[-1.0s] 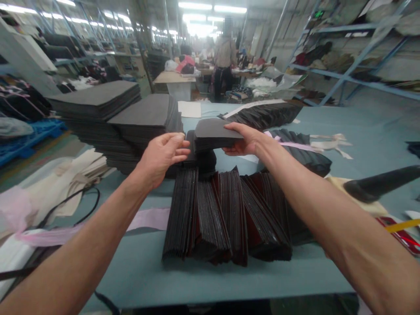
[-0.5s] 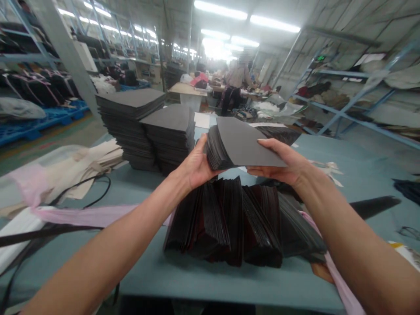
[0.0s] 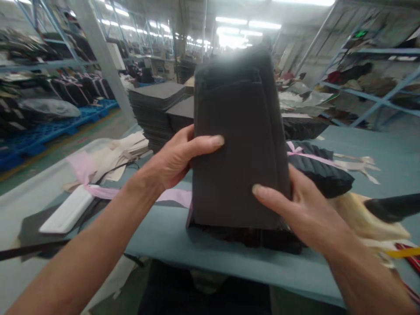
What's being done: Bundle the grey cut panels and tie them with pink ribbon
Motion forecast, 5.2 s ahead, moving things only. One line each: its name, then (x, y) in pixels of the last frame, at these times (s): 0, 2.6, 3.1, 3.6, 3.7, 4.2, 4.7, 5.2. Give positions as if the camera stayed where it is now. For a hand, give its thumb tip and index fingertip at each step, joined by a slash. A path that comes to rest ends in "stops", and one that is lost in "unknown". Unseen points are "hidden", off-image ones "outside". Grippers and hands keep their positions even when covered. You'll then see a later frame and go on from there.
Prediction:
stack of grey cut panels: (238, 144) (143, 216) (138, 216) (140, 205) (140, 199) (143, 213) (155, 200) (171, 195)
right hand: (248, 186)/(250, 164) (146, 234)/(164, 207) (145, 236)/(164, 206) (140, 238)/(164, 206) (139, 234)/(165, 205) (145, 227)/(165, 208) (167, 219)/(165, 216) (180, 212)/(167, 215)

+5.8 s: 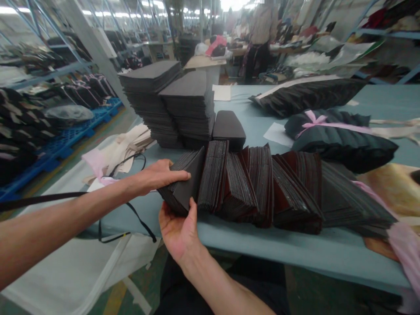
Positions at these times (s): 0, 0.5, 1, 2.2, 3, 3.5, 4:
left hand: (191, 175)/(177, 175) (187, 178)/(174, 173) (189, 175)/(178, 171) (176, 168)/(183, 172) (171, 180)/(183, 178) (170, 184)/(181, 181) (166, 186)/(178, 185)
right hand: (190, 197)/(176, 199) (191, 206)/(177, 205) (190, 203)/(176, 203) unknown

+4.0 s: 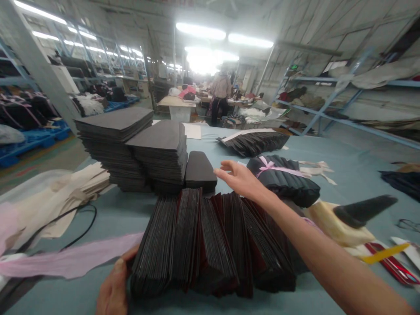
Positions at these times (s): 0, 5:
stack of grey cut panels: (200, 171) (56, 313)
left hand: (123, 260)/(142, 250) outside/(48, 311)
right hand: (213, 169)/(218, 164) outside/(92, 300)

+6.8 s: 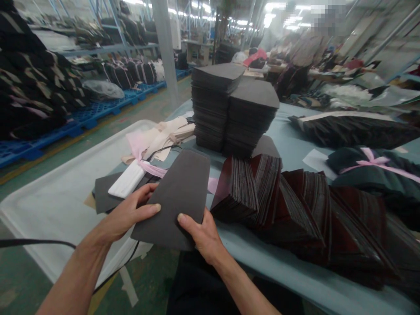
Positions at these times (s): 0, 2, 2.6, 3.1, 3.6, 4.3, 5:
stack of grey cut panels: (176, 199) (205, 190) (212, 190) (209, 192) (212, 195) (211, 197) (213, 190)
pink ribbon: (154, 171) (154, 171) (154, 171) (154, 171) (154, 171) (154, 171) (190, 153)
left hand: (162, 202)/(164, 189) (193, 189)/(195, 170) (195, 187)/(203, 179) (198, 188)/(204, 178) (199, 189)/(204, 178) (167, 176)/(161, 178) (191, 135)/(192, 149)
right hand: (179, 217)/(185, 201) (220, 161)/(202, 161) (221, 163)/(209, 167) (210, 167)/(210, 170) unknown

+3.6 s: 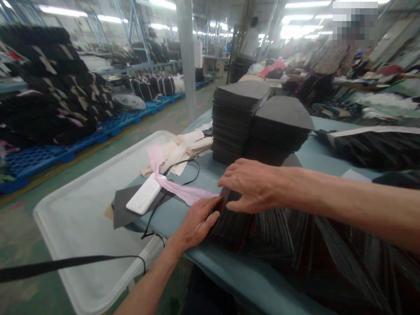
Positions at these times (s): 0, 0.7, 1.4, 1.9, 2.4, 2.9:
stack of grey cut panels: (233, 220) (229, 222) (229, 214) (225, 214) (230, 213) (228, 211)
pink ribbon: (186, 192) (186, 192) (215, 180) (333, 157) (342, 162) (300, 145)
left hand: (218, 213)/(224, 200) (184, 194)/(178, 195) (216, 158)/(214, 170) (312, 148)/(287, 176) (294, 129)/(283, 158) (253, 121)/(271, 149)

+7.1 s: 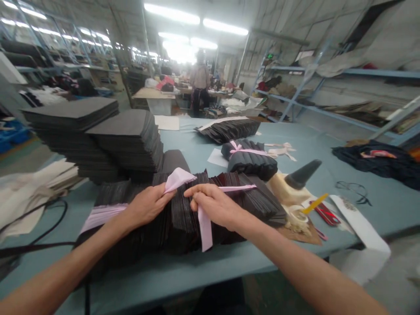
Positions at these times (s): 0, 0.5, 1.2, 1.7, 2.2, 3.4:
pink ribbon: (184, 184) (182, 191) (179, 186) (179, 185) hidden (158, 182)
left hand: (176, 191)/(170, 200) (184, 197)/(184, 198) (184, 184)/(180, 197) (180, 181)/(175, 188) unknown
right hand: (197, 198)/(185, 199) (186, 201)/(178, 195) (178, 194)/(178, 204) (176, 198)/(177, 207) (252, 180)/(256, 176) (199, 180)/(199, 162)

